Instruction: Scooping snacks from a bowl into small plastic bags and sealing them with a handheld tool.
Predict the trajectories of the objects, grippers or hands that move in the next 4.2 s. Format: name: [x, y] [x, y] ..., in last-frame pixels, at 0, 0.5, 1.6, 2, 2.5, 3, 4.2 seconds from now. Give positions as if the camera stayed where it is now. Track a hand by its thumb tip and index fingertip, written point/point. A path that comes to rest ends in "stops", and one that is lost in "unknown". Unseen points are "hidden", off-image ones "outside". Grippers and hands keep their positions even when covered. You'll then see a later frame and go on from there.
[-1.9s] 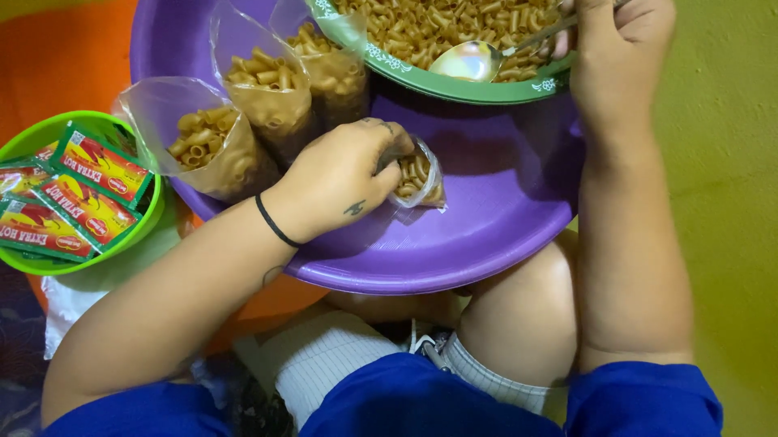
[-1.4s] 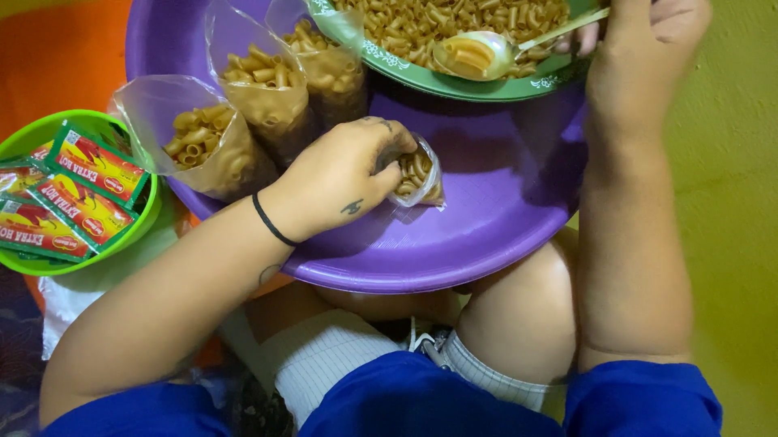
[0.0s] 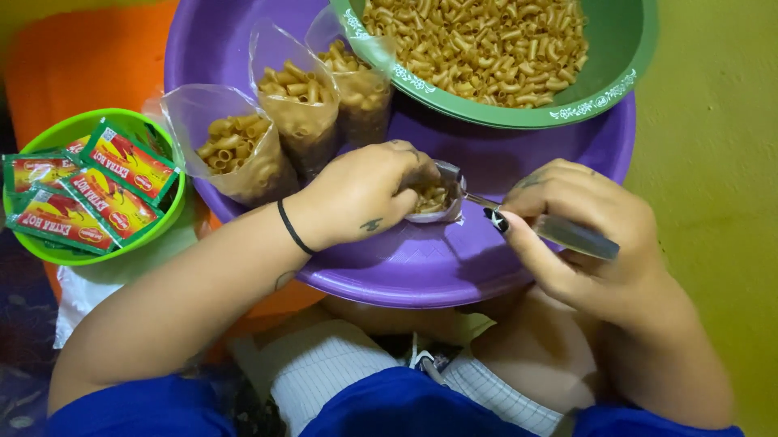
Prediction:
metal spoon: [501, 210] [503, 203] [497, 202] [501, 199] [502, 193] [501, 193] [500, 199]
left hand: [406, 195]/[428, 180] [396, 197]/[430, 183] [400, 198]/[427, 181] [396, 197]/[433, 186] [399, 194]/[435, 174] [400, 200]/[441, 183] [398, 202]/[445, 190]
right hand: [506, 223]/[509, 220] [510, 224]/[508, 216] [503, 213]/[499, 209] [501, 210]/[498, 205] [511, 201]/[508, 200] [507, 201]/[504, 201] [496, 210]/[490, 208]

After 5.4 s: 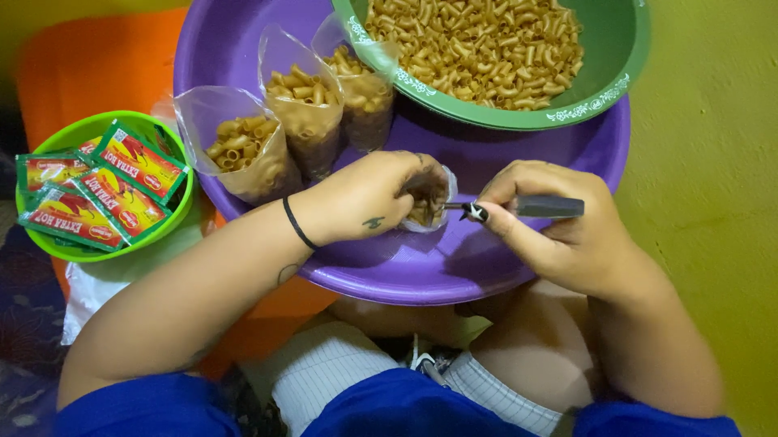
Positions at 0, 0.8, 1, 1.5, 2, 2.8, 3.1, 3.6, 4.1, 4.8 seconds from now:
metal spoon: [489, 206] [498, 202] [498, 198] [505, 191] [499, 203] [519, 197] [508, 198] [504, 203] [503, 200] [505, 191]
left hand: [395, 203]/[444, 188] [409, 200]/[429, 185] [395, 202]/[437, 185] [405, 201]/[434, 181] [408, 195]/[430, 185] [430, 238]/[439, 142] [403, 243]/[451, 178] [403, 241]/[427, 200] [412, 227]/[421, 200] [404, 243]/[432, 163]
right hand: [490, 220]/[487, 213] [496, 212]/[491, 212] [499, 207]/[497, 207] [506, 197]/[505, 198] [496, 211]/[490, 212] [524, 200]/[520, 204] [505, 206]/[501, 205] [501, 211]/[498, 209] [494, 209]/[494, 204] [497, 197]/[497, 195]

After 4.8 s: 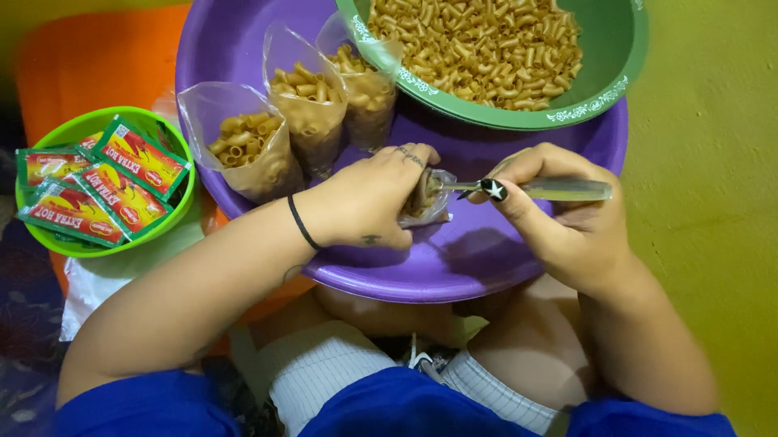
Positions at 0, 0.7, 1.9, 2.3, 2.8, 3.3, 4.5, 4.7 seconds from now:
metal spoon: [504, 187] [505, 186] [495, 191] [501, 190] [498, 191] [506, 186] [546, 70] [552, 71]
left hand: [403, 241]/[431, 160] [417, 218]/[432, 181] [411, 220]/[427, 181] [409, 219]/[427, 176] [414, 212]/[417, 180] [404, 213]/[426, 175] [427, 188]/[433, 157] [423, 192]/[431, 163]
right hand: [496, 193]/[496, 191] [494, 190]/[494, 187] [487, 198]/[487, 195] [490, 194]/[493, 195] [487, 197]/[487, 195] [492, 190]/[495, 189] [580, 34]/[559, 56] [601, 28]/[579, 54]

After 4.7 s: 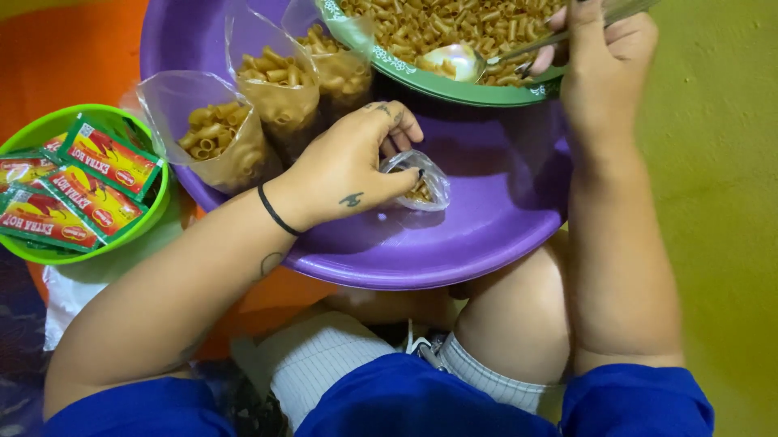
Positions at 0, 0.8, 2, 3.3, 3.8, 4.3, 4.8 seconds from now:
metal spoon: [532, 45] [556, 109] [508, 150] [488, 151] [486, 161] [490, 162] [496, 166]
left hand: [406, 177]/[413, 146] [392, 179]/[413, 161] [382, 167]/[417, 143] [405, 195]/[429, 144] [414, 208]/[431, 144] [395, 204]/[431, 146] [397, 214]/[430, 137]
right hand: outside/[560, 25] [594, 53]/[593, 69] [511, 161]/[516, 149] [511, 156]/[514, 150] [496, 163]/[495, 158] [505, 165]/[507, 160] [499, 171]/[502, 165]

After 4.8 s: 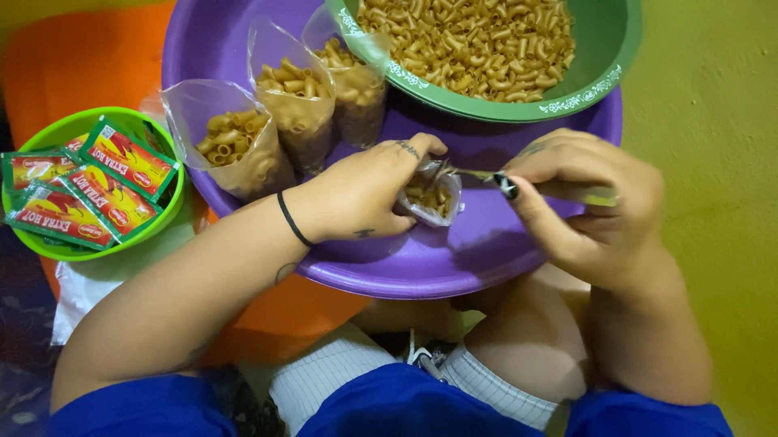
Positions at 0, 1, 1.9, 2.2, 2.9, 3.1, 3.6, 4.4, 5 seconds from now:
metal spoon: [504, 180] [492, 178] [487, 188] [492, 184] [497, 185] [482, 193] [491, 187] [508, 188] [501, 190]
right hand: [507, 184]/[511, 179] [492, 185]/[492, 175] [482, 201]/[476, 191] [493, 190]/[489, 183] [502, 193]/[496, 185] [479, 207]/[473, 197] [493, 199]/[489, 192] [511, 193]/[509, 192] [506, 196]/[500, 191]

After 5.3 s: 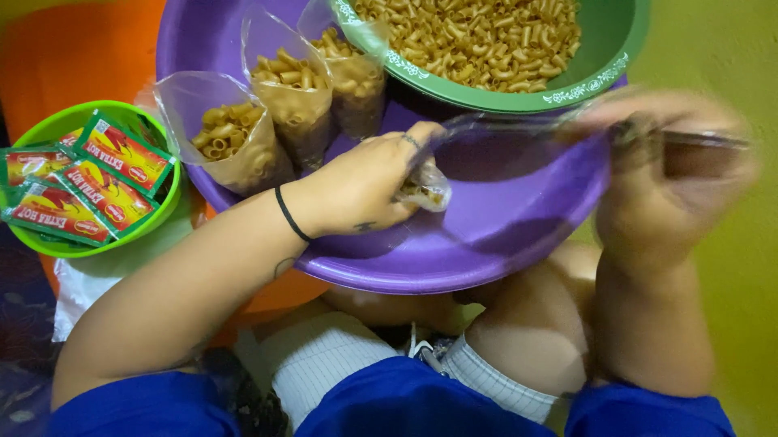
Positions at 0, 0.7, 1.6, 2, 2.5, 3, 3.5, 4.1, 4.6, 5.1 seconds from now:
metal spoon: [571, 126] [539, 62] [555, 48] [570, 55] [519, 126] [487, 197] [519, 203] [519, 206] [510, 191] [510, 187]
left hand: [411, 206]/[440, 136] [403, 192]/[419, 191] [401, 175]/[441, 151] [402, 171]/[434, 146] [403, 168]/[430, 137] [407, 163]/[405, 135] [402, 174]/[416, 164] [396, 178]/[426, 175] [401, 174]/[436, 167] [393, 174]/[442, 160]
right hand: [618, 117]/[600, 120] [561, 48]/[556, 46] [614, 11]/[611, 10] [640, 11]/[635, 12] [537, 93]/[539, 89] [475, 220]/[463, 200] [527, 216]/[526, 219] [527, 221]/[526, 224] [517, 207]/[515, 200] [522, 200]/[516, 197]

